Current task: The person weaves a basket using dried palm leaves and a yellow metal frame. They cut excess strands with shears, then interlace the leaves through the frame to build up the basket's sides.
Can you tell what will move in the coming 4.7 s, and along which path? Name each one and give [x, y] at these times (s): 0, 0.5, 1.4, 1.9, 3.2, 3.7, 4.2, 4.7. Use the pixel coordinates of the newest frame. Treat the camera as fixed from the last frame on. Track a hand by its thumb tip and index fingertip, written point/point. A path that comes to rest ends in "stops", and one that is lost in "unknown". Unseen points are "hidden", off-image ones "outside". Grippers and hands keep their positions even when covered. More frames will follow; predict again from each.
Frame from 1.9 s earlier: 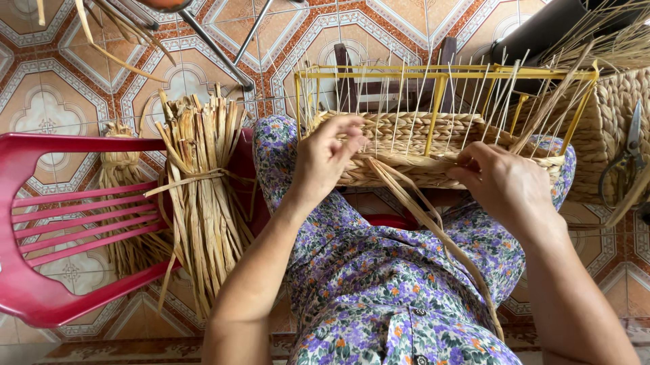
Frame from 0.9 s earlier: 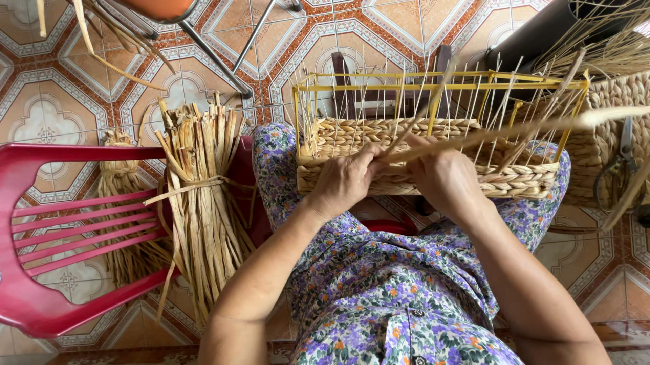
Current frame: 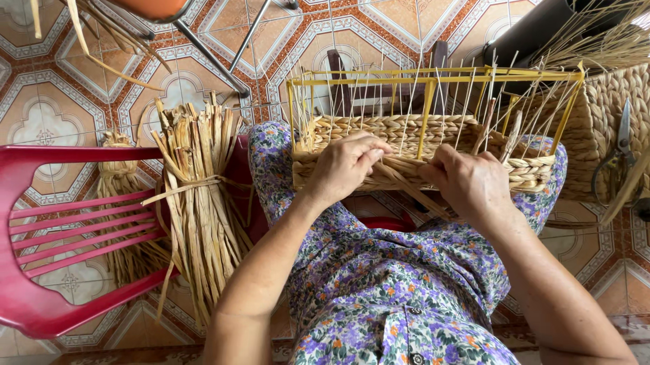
long dried palm weaving strand: [427, 198] [475, 206] [502, 116] [442, 143] [525, 113] [515, 125] [437, 67] [408, 102]
left hand: [381, 152]/[386, 149] [387, 147]/[382, 142] [396, 152]/[390, 154] [390, 157]/[391, 156] [410, 156]/[399, 159] [408, 162]/[398, 165] [400, 154]/[400, 155] [407, 160]/[409, 163]
right hand: [423, 174]/[442, 173] [405, 220]/[410, 206] [469, 172]/[464, 167] [411, 159]/[407, 161] [428, 188]/[436, 167] [441, 171]/[433, 171] [428, 140]/[430, 120] [456, 148]/[450, 131]

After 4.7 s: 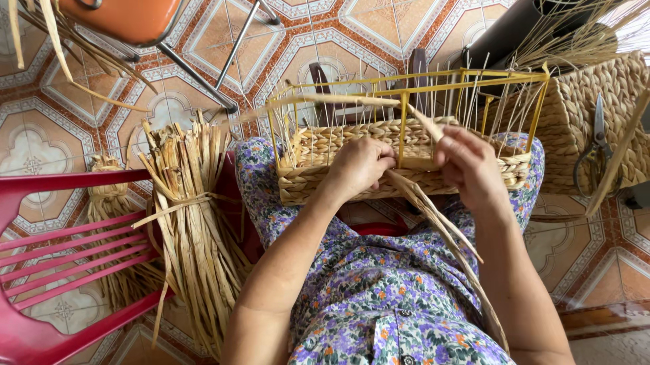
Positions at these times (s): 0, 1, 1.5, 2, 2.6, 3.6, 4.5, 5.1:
long dried palm weaving strand: [391, 103] [416, 141] [513, 183] [516, 206] [553, 209] [553, 209] [553, 209] [518, 267]
left hand: [393, 161]/[395, 164] [279, 156]/[284, 142] [267, 160]/[282, 144] [268, 164]/[275, 151] [266, 160]/[278, 153] [270, 165]/[276, 150] [400, 179]/[410, 162] [401, 167]/[401, 166]
right hand: [440, 146]/[433, 130] [468, 183]/[458, 173] [551, 181]/[543, 181] [542, 195]/[520, 202] [503, 236]/[534, 230] [492, 274]/[496, 270] [451, 185]/[449, 172] [413, 177]/[415, 170]

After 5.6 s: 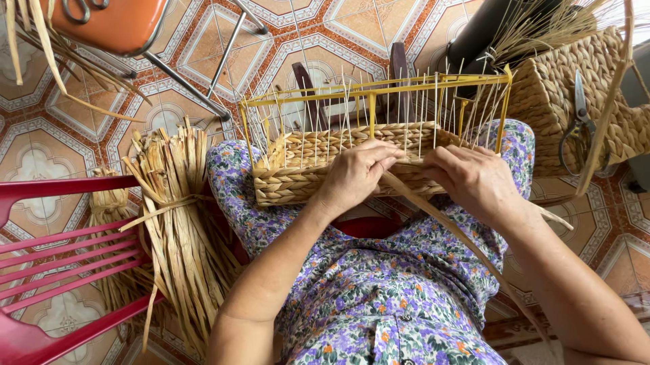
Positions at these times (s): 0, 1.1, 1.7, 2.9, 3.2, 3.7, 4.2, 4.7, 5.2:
long dried palm weaving strand: [462, 238] [497, 201] [512, 232] [512, 231] [486, 196] [498, 223] [474, 244] [462, 247] [467, 248]
left hand: [393, 164]/[398, 156] [389, 162]/[394, 165] [389, 165]/[395, 163] [386, 151]/[386, 150] [405, 163]/[404, 146] [412, 166]/[410, 152] [409, 164]/[409, 163] [419, 167]/[424, 162] [415, 159]/[416, 148]
right hand: [422, 174]/[429, 161] [413, 168]/[419, 169] [416, 154]/[412, 144] [464, 184]/[479, 173] [429, 207]/[429, 185] [464, 193]/[461, 178] [431, 166]/[427, 154] [448, 183]/[463, 158] [447, 207]/[457, 192]

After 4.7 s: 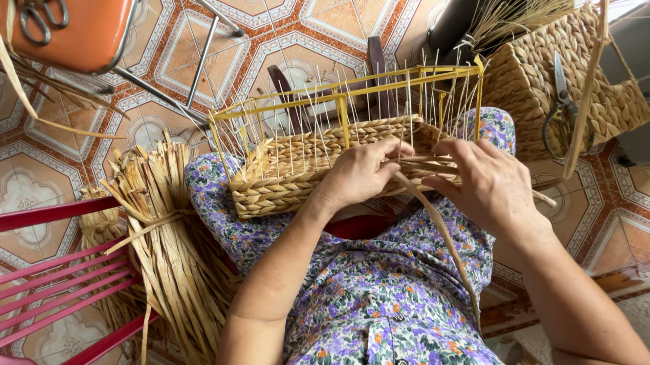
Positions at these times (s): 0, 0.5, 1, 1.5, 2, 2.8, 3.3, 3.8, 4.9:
long dried palm weaving strand: [449, 241] [453, 242] [526, 94] [534, 117] [565, 197] [569, 265] [472, 252] [462, 248] [478, 139]
left hand: [400, 164]/[405, 159] [394, 156]/[394, 145] [409, 152]/[404, 153] [416, 153]/[412, 156] [409, 147]/[412, 147] [424, 160]/[421, 158] [431, 155]/[427, 159] [427, 152]/[433, 153] [431, 155]/[427, 154]
right hand: [428, 179]/[440, 152] [430, 203]/[439, 186] [440, 170]/[437, 162] [431, 163]/[431, 157] [471, 172]/[473, 161] [440, 163]/[439, 153] [448, 164]/[450, 149] [455, 164]/[464, 157] [450, 148]/[448, 141]

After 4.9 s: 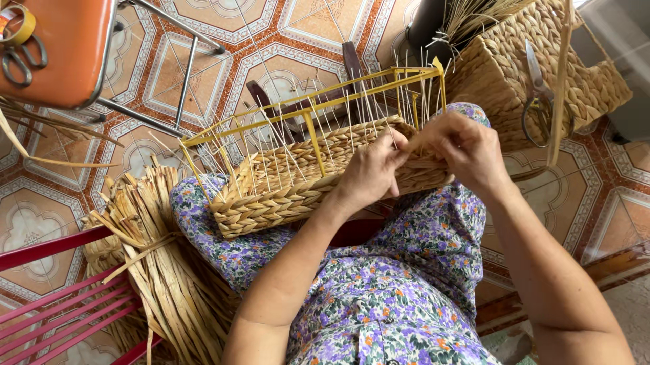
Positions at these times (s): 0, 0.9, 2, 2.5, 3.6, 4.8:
long dried palm weaving strand: [447, 132] [537, 139] [568, 174] [495, 177] [447, 154] [447, 154]
yellowish dried palm leaf strip: hidden hidden hidden hidden [134, 278] [147, 260]
left hand: [405, 151]/[402, 151] [402, 145]/[402, 135] [427, 146]/[432, 146] [399, 162]/[401, 139] [134, 281]/[131, 276] [180, 249]/[176, 248]
right hand: [421, 143]/[418, 136] [457, 181]/[453, 155] [462, 141]/[466, 126] [470, 147]/[467, 143] [360, 149]/[361, 144] [375, 185]/[369, 183]

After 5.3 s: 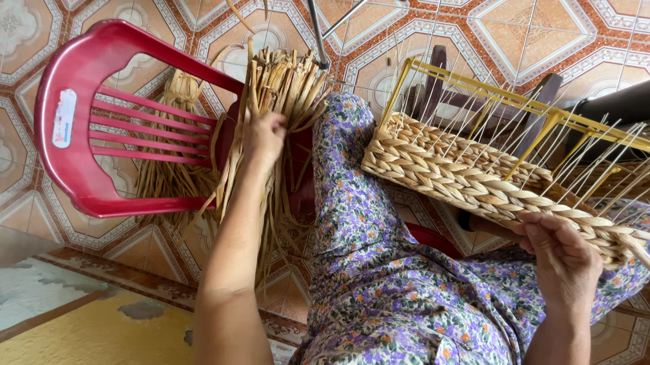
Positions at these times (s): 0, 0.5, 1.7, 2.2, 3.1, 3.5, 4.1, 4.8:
woven basket on yellow metal frame: [508, 167] [508, 168] [522, 167] [551, 172] [532, 174] [548, 172] [528, 168] [536, 172]
long dried palm weaving strand: [635, 248] [635, 248] [635, 248] [635, 248] outside outside outside outside
yellowish dried palm leaf strip: [251, 117] [251, 118] [257, 106] [525, 250] outside outside outside outside
left hand: [281, 129]/[281, 120] [277, 135]/[276, 129] [250, 121]/[256, 114] [452, 282]/[458, 266] [628, 235]/[632, 223] [638, 238]/[649, 233] [613, 234]/[615, 229] [642, 246]/[632, 239]
right hand: [532, 226]/[529, 219] [532, 229]/[529, 218] [517, 228]/[511, 211] [640, 202]/[619, 167] outside outside [624, 235]/[634, 230] outside

